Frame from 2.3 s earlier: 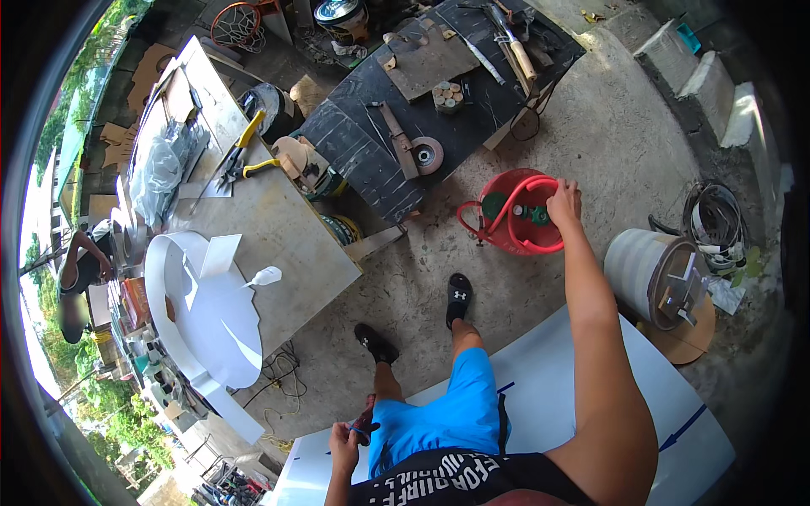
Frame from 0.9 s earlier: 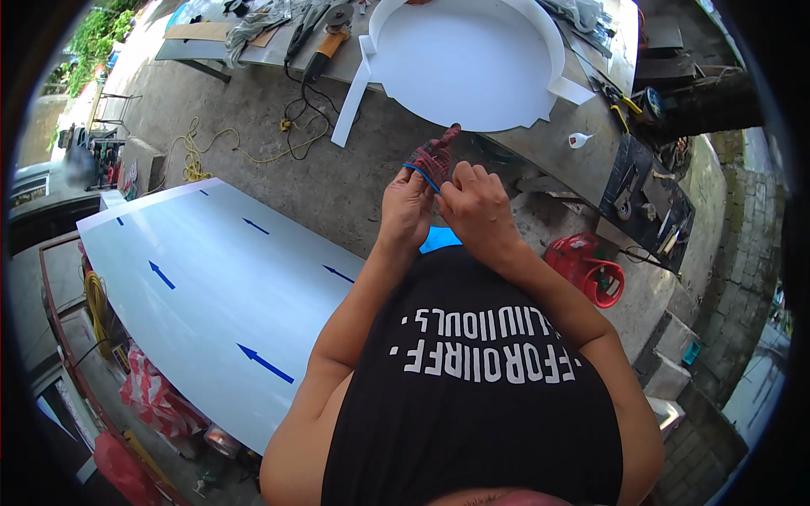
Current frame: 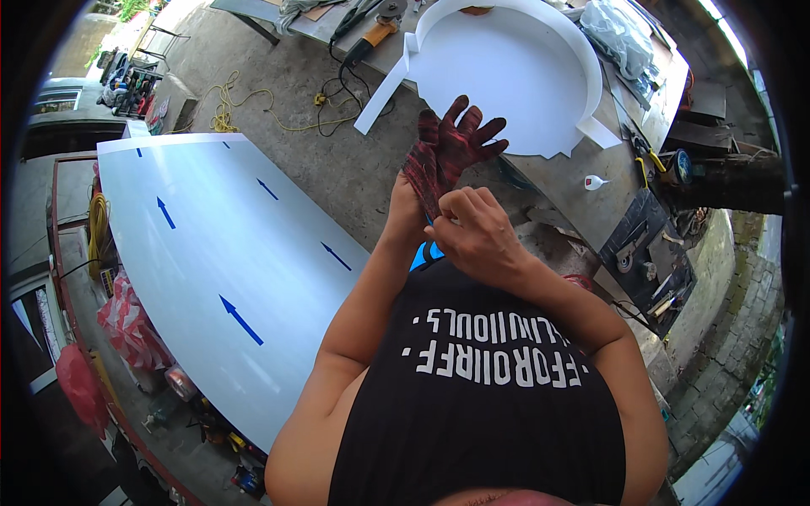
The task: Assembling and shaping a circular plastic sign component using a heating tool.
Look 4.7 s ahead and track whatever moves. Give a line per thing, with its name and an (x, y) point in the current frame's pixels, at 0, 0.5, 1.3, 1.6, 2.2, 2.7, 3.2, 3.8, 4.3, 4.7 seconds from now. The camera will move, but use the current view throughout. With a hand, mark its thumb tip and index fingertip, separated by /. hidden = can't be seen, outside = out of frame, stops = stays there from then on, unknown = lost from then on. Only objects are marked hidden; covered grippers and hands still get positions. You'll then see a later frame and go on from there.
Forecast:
left hand: (445, 135)/(471, 110) (459, 183)/(461, 148) (455, 164)/(474, 150) (393, 103)/(453, 68) (365, 75)/(433, 43) (423, 72)/(406, 52) (409, 87)/(406, 83) (269, 60)/(309, 21) (263, 49)/(306, 15) (272, 57)/(326, 23)
right hand: (434, 236)/(452, 234) (457, 203)/(471, 193) (444, 202)/(451, 195) (460, 196)/(466, 181) (434, 212)/(432, 205) (387, 142)/(385, 126) (358, 128)/(362, 123) (349, 112)/(350, 94) (337, 131)/(337, 126) (335, 79)/(337, 62)

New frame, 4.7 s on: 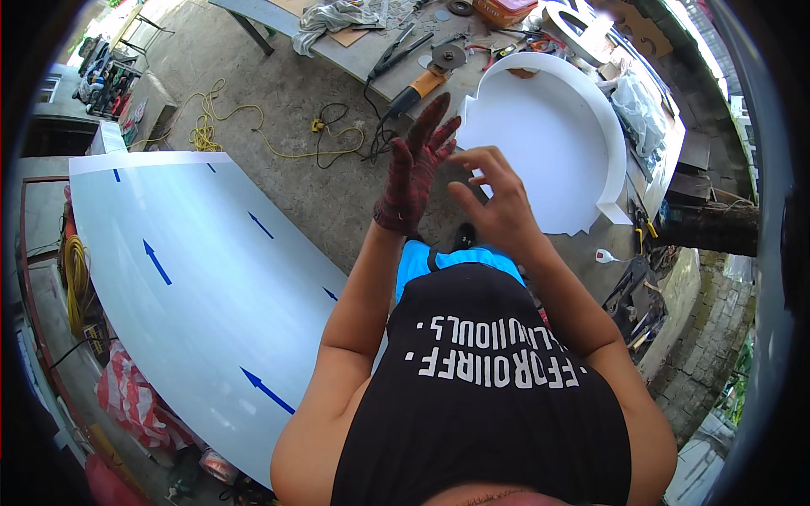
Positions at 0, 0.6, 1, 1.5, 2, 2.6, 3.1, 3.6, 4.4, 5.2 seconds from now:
black hair straightener heating tool: (395, 54) (395, 54) (395, 54) (395, 54) (395, 54) (395, 54) (395, 54) (395, 54) (377, 52) (450, 176)
left hand: (389, 144)/(438, 98) (448, 174)/(482, 137) (440, 136)/(422, 115) (446, 144)/(437, 129) (336, 118)/(382, 94) (297, 136)/(335, 94) (323, 125)/(334, 115) (354, 94)/(352, 92) (365, 59)/(367, 67) (444, 194)/(435, 198)
right hand: (454, 187)/(454, 163) (444, 190)/(427, 157) (423, 206)/(428, 188) (404, 204)/(404, 200) (375, 215)/(369, 198) (387, 218)/(388, 210) (411, 199)/(407, 191) (476, 162)/(474, 159) (487, 151)/(486, 148) (450, 189)/(432, 140)

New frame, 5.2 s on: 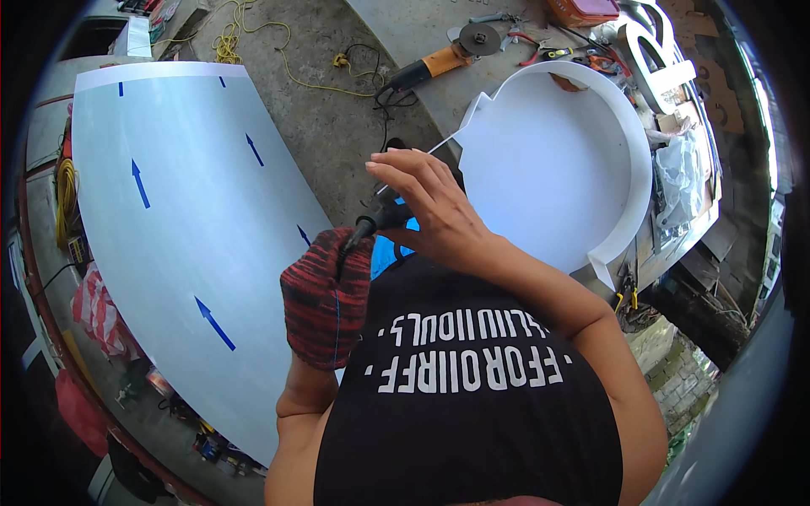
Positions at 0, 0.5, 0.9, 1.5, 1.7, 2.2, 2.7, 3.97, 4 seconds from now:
black hair straightener heating tool: (386, 218) (509, 134) (487, 134) (484, 135) (476, 138) (466, 139) (434, 144) (425, 159) (424, 160)
left hand: (362, 245)/(356, 242) (400, 227)/(393, 222) (489, 177)/(440, 121) (477, 151)/(463, 120) (472, 152)/(457, 123) (466, 149)/(452, 129) (456, 146)/(443, 129) (456, 151)/(441, 134) (455, 151)/(440, 135)
right hand: (390, 224)/(374, 172) (472, 137)/(480, 118) (454, 140)/(463, 123) (473, 151)/(463, 120) (474, 148)/(460, 120) (468, 149)/(452, 123) (504, 136)/(503, 113) (454, 164)/(455, 149) (453, 163)/(455, 149)

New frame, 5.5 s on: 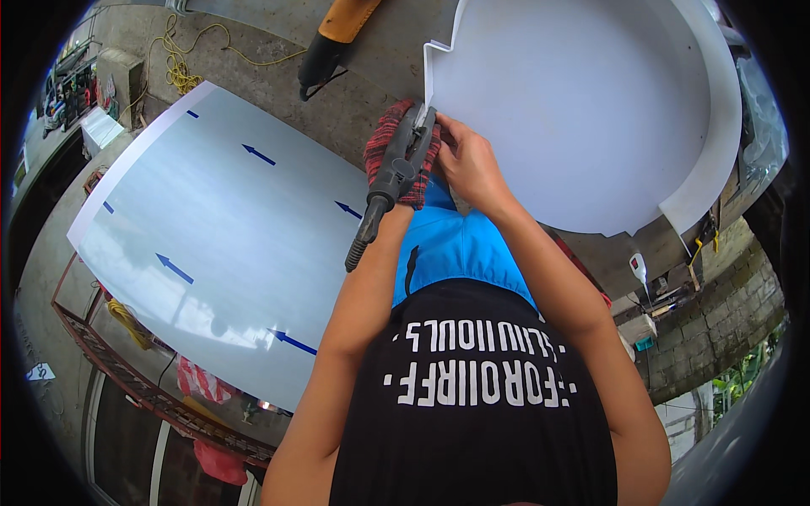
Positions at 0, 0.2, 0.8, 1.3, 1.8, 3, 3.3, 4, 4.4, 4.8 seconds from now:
black hair straightener heating tool: (401, 159) (401, 159) (426, 123) (437, 124) (439, 130) (431, 131) (436, 147) (434, 159) (434, 155) (425, 152)
left hand: (437, 129)/(412, 107) (438, 129)/(415, 108) (444, 122)/(432, 108) (458, 115)/(434, 93) (458, 133)/(419, 100) (457, 127)/(422, 97) (459, 133)/(431, 98) (454, 147)/(428, 108) (455, 138)/(431, 105) (451, 127)/(435, 104)
right hand: (445, 142)/(440, 115) (445, 141)/(439, 115) (433, 159)/(378, 123) (444, 142)/(406, 121) (443, 144)/(405, 121) (442, 143)/(405, 122) (451, 155)/(401, 129) (452, 155)/(405, 134) (446, 153)/(406, 131) (442, 150)/(395, 131)

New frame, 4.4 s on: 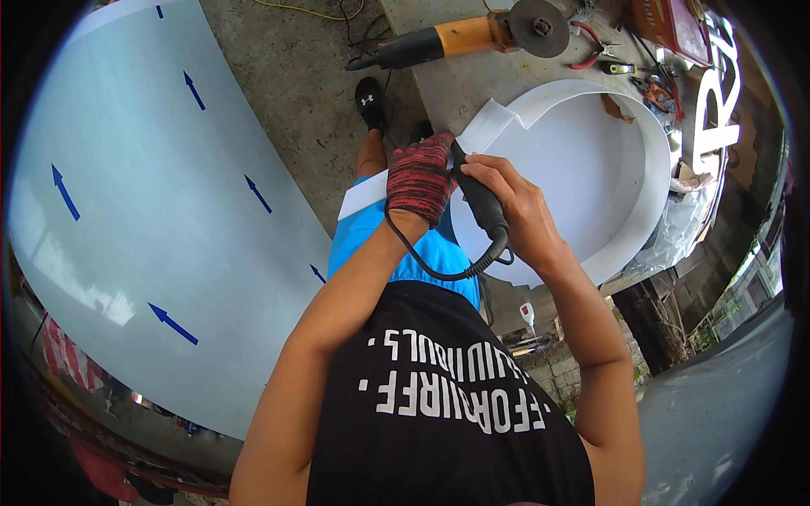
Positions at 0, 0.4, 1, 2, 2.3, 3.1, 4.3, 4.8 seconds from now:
black hair straightener heating tool: (478, 196) (476, 192) (412, 138) (409, 166) (409, 156) (408, 129) (414, 125) (415, 125)
left hand: (452, 176)/(447, 140) (455, 167)/(455, 143) (443, 149)/(431, 120) (443, 159)/(438, 133) (441, 157)/(435, 131) (444, 144)/(428, 116) (442, 140)/(435, 112) (446, 143)/(428, 117)
right hand: (484, 197)/(468, 168) (484, 195)/(467, 165) (531, 224)/(546, 211) (521, 227)/(559, 203) (521, 226)/(558, 202) (521, 218)/(557, 196) stops

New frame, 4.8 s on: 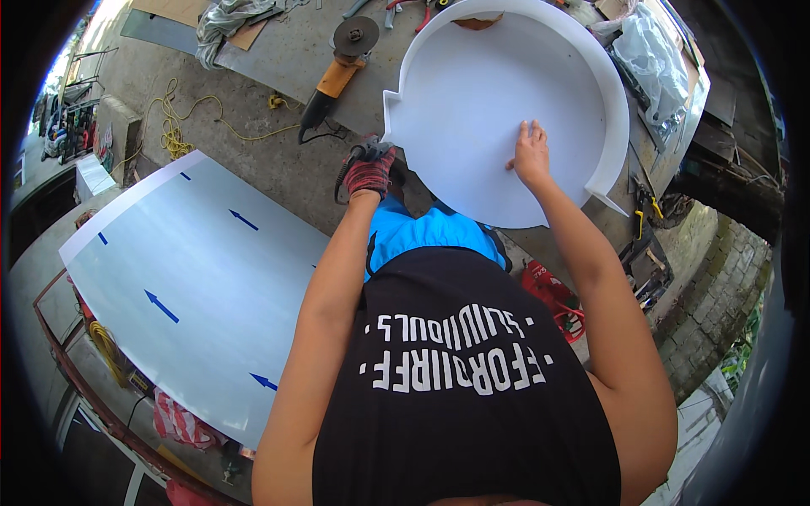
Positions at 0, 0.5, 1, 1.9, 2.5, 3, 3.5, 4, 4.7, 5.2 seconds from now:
black hair straightener heating tool: (368, 151) (368, 153) (369, 156) (365, 157) (365, 160) (367, 167) (369, 167) (365, 157) (380, 147) (385, 146)
brown paper scrap: (477, 22) (477, 22) (477, 22) (521, 245) hidden hidden hidden hidden hidden hidden
right hand: (516, 165)/(526, 123) (516, 164)/(525, 121) (500, 84)/(503, 69) (522, 270)/(531, 262) (513, 165)/(521, 114) stops

